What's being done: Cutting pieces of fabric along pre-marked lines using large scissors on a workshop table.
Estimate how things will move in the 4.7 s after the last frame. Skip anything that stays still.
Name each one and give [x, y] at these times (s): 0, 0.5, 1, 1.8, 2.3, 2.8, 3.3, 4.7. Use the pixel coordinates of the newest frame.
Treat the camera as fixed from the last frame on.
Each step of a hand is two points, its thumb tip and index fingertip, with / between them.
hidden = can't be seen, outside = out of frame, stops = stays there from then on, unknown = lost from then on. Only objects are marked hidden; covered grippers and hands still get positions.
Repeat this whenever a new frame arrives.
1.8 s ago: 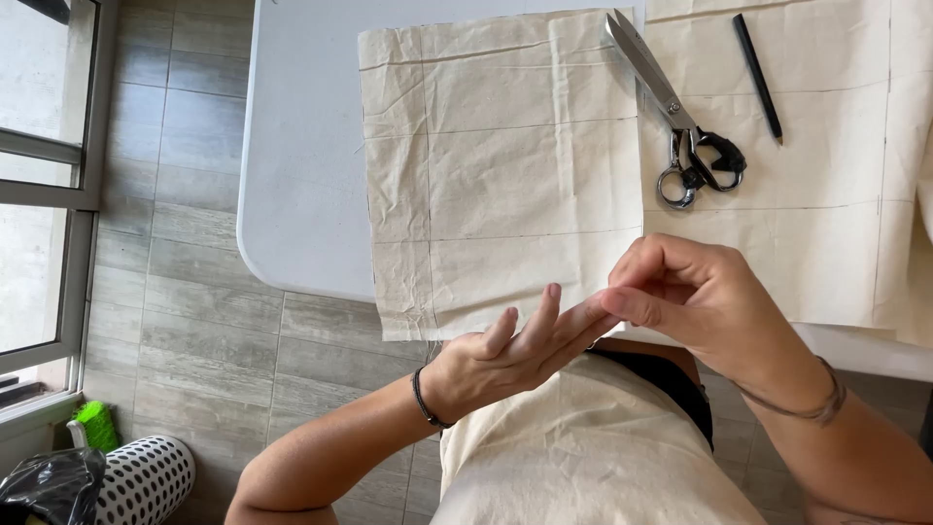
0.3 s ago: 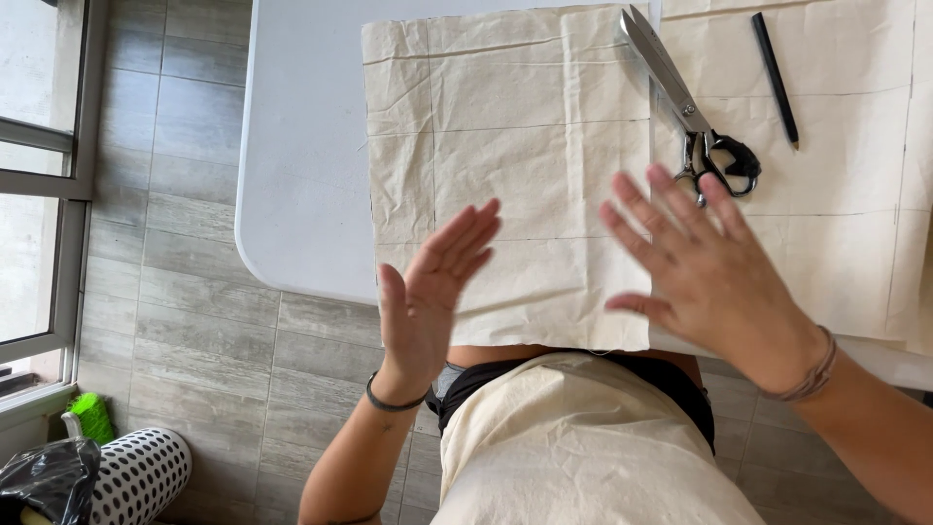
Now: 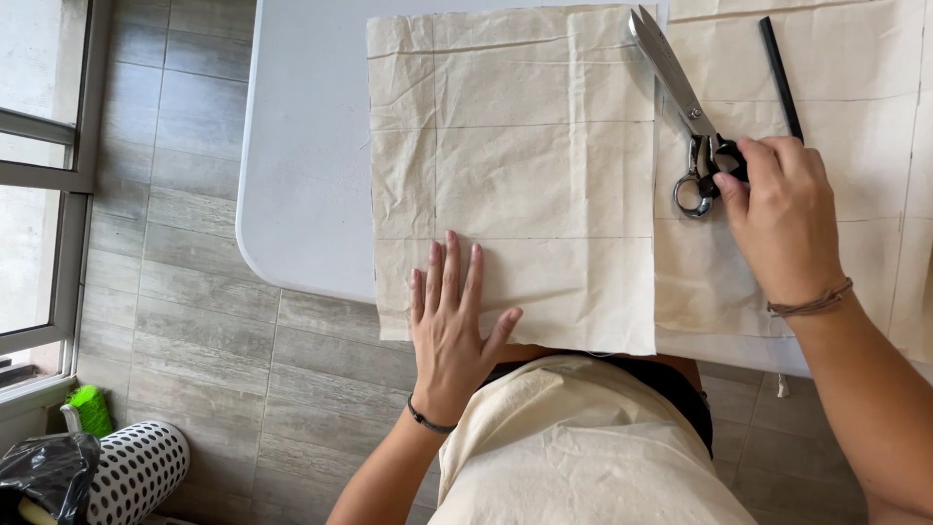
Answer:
large metal scissors: [694, 117] [694, 102] [739, 273] [690, 314] [693, 304] [693, 303] [694, 305] [667, 289]
cream fabric piece with marked lines: [515, 179] [517, 134] [527, 118] [541, 147] stops
left hand: [519, 310]/[477, 247] [553, 261]/[483, 202] [601, 227]/[545, 168] [594, 345]/[599, 309] [595, 343]/[600, 308] [593, 342]/[597, 305] [593, 342]/[597, 305] [592, 334]/[600, 306]
right hand: [724, 176]/[741, 142] [726, 169]/[734, 151] [787, 349]/[747, 340] [715, 351]/[751, 363] [721, 358]/[760, 353] [719, 354]/[760, 354] [718, 361]/[766, 352] [693, 344]/[743, 339]

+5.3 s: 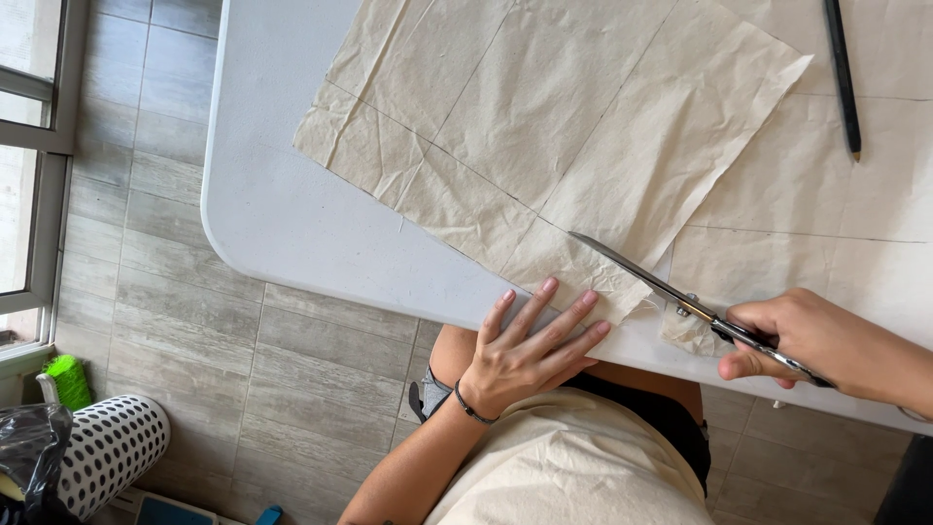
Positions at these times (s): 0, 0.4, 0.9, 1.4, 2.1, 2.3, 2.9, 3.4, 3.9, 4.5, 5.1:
large metal scissors: [688, 305] [685, 302] [649, 280] [649, 279] [649, 283] [643, 278] [613, 260] [615, 262] [613, 258] [584, 237] [584, 237]
cream fabric piece with marked lines: [550, 131] [549, 130] [545, 127] [545, 125] [544, 126] [544, 125] [542, 123] [542, 125] [541, 123] [533, 110] [532, 112]
left hand: [597, 352]/[608, 320] [596, 353]/[608, 322] [596, 349]/[608, 319] [596, 346]/[606, 318] [567, 344]/[551, 284] [523, 265]/[432, 201] [532, 265]/[431, 203] stops
right hand: [709, 369]/[765, 367] [706, 365]/[746, 362] [666, 341]/[709, 344] [668, 341]/[728, 336] [665, 345]/[716, 345] [663, 338]/[718, 335] [629, 322]/[682, 316] [633, 322]/[686, 323] [629, 318]/[684, 311] [598, 299]/[654, 288] [596, 297]/[656, 288]

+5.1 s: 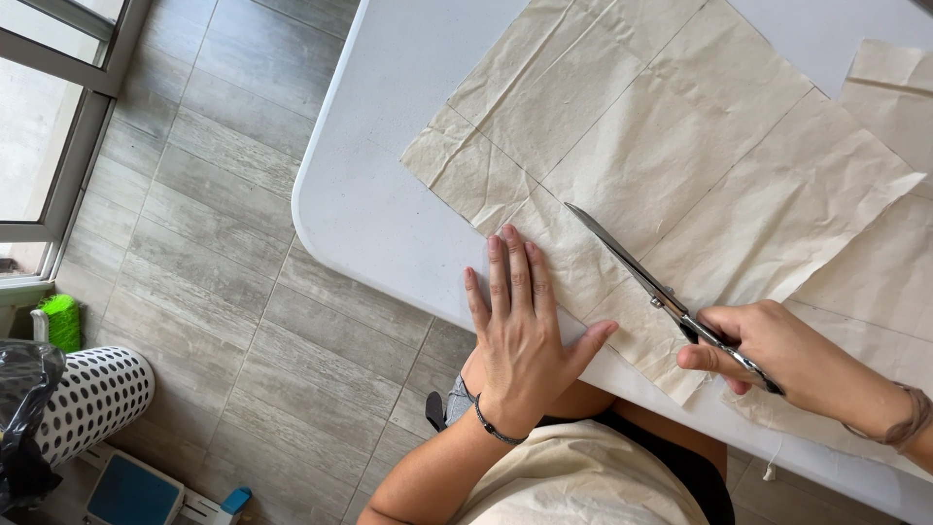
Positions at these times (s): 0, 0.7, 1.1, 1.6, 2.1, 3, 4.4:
large metal scissors: [663, 298] [642, 272] [636, 269] [636, 269] [625, 253] [611, 236] [578, 210]
right hand: [669, 359]/[731, 362] [649, 327]/[708, 337] [639, 326]/[699, 330] [640, 326]/[703, 334] [632, 305]/[689, 315] [620, 295]/[683, 297] [585, 261]/[640, 271]

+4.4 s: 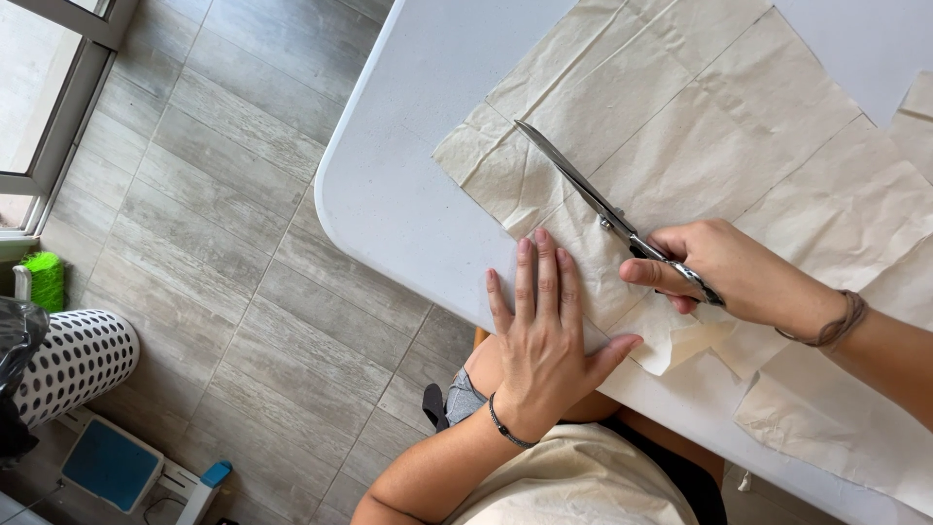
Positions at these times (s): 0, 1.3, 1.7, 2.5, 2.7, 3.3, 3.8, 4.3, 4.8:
large metal scissors: [614, 220] [597, 198] [575, 176] [566, 171] [565, 170] [869, 315] outside [751, 474] [787, 443]
cream fabric piece with marked lines: [700, 182] [694, 154] [692, 154] [695, 152] [703, 149] [772, 172] [777, 214] [677, 290] [686, 304]
narrow cream fabric strip: hidden hidden hidden [572, 249] [583, 259] [740, 346] outside outside outside
left hand: [646, 335]/[565, 248] [642, 339]/[562, 250] [641, 340]/[563, 251] [642, 340]/[562, 251] [645, 340]/[563, 251] [738, 413]/[772, 407] [671, 339]/[682, 273] [713, 426]/[700, 331] [695, 402]/[696, 339]
right hand: [616, 273]/[671, 288] [601, 248]/[662, 267] [581, 216]/[632, 244] [564, 211]/[626, 230] [562, 210]/[624, 229] [801, 421]/[808, 380] outside outside [798, 492]/outside

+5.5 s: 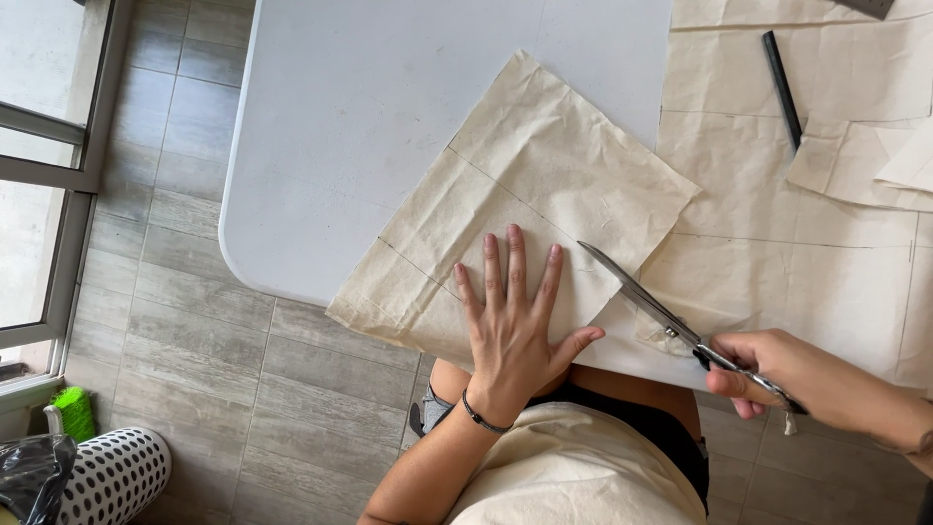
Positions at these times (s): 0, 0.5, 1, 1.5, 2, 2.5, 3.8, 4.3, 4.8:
large metal scissors: [678, 327] [684, 322] [683, 323] [685, 322] [684, 323] [652, 296] [655, 301] [629, 281] [626, 279]
left hand: [607, 331]/[559, 246] [605, 327]/[558, 246] [603, 328]/[559, 246] [604, 327]/[560, 245] [606, 329]/[573, 250] [606, 335]/[574, 254] [606, 339]/[578, 260] stops
right hand: [695, 381]/[733, 392] [700, 370]/[744, 383] [699, 373]/[757, 382] [700, 384]/[754, 382] [694, 384]/[747, 383] [663, 350]/[714, 356] [658, 363]/[706, 371] [635, 334]/[693, 340] [629, 331]/[683, 343]

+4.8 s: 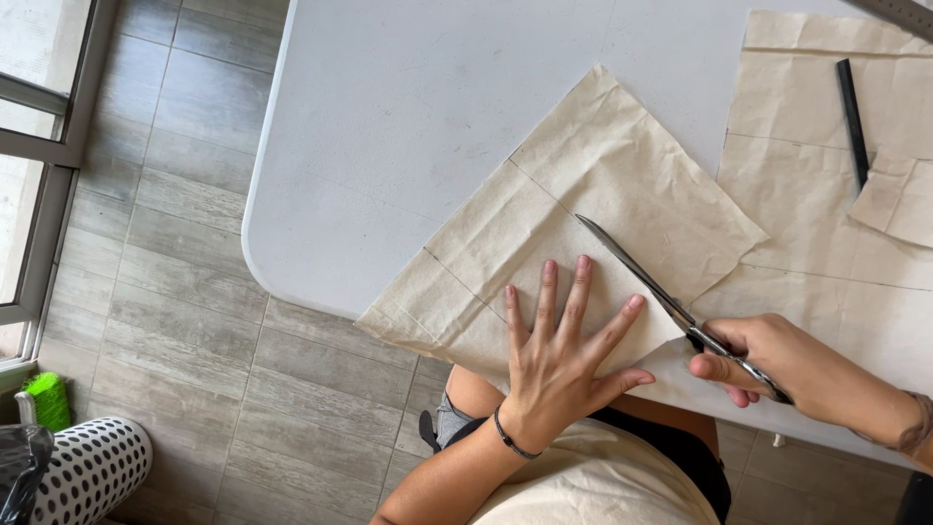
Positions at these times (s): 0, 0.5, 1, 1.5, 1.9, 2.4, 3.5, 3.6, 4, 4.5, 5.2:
large metal scissors: [676, 309] [677, 311] [659, 289] [650, 285] [649, 286] [626, 258] [624, 253] [629, 257] [632, 258] [629, 246] [632, 250]
left hand: [661, 380]/[641, 297] [659, 382]/[642, 298] [659, 393]/[638, 302] [658, 395]/[639, 306] [658, 394]/[640, 307] [657, 397]/[641, 308] [542, 225]/[489, 152] [546, 185]/[499, 122] [543, 189]/[541, 159] [536, 174]/[533, 126] [539, 175]/[532, 125]
right hand: [680, 365]/[734, 379] [678, 374]/[727, 381] [662, 341]/[720, 360] [657, 336]/[720, 347] [653, 342]/[712, 355] [635, 303]/[682, 332] [630, 303]/[685, 326] [634, 309]/[679, 326] [655, 317]/[692, 319] [641, 304]/[685, 315] [639, 311]/[689, 317]

